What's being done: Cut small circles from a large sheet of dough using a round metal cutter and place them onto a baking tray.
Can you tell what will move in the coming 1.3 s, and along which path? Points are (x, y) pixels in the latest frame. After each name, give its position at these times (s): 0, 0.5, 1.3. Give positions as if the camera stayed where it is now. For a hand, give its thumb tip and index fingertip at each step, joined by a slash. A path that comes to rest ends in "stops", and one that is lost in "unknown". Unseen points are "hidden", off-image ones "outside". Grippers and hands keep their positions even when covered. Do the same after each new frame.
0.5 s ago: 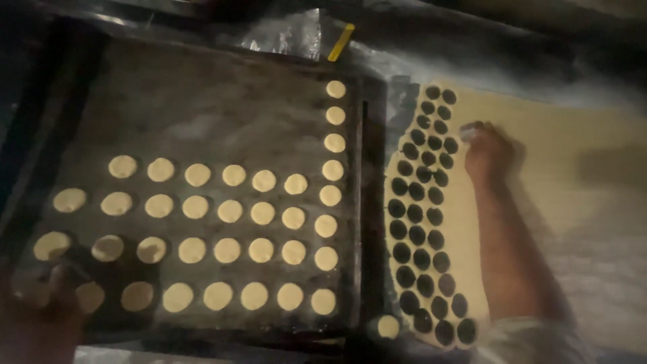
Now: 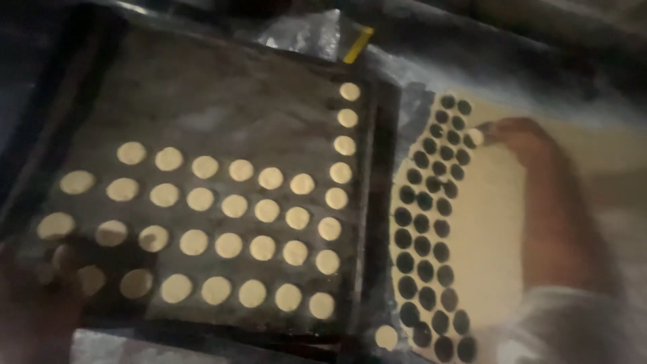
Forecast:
round metal cutter: (484, 133) (267, 145) (148, 112)
small dough circle: (473, 138) (255, 145) (115, 142)
left hand: (71, 262)/(33, 260) (103, 258)/(55, 247) (106, 254)/(65, 239)
right hand: (493, 134)/(497, 127) (273, 133)/(270, 134) (164, 116)/(174, 130)

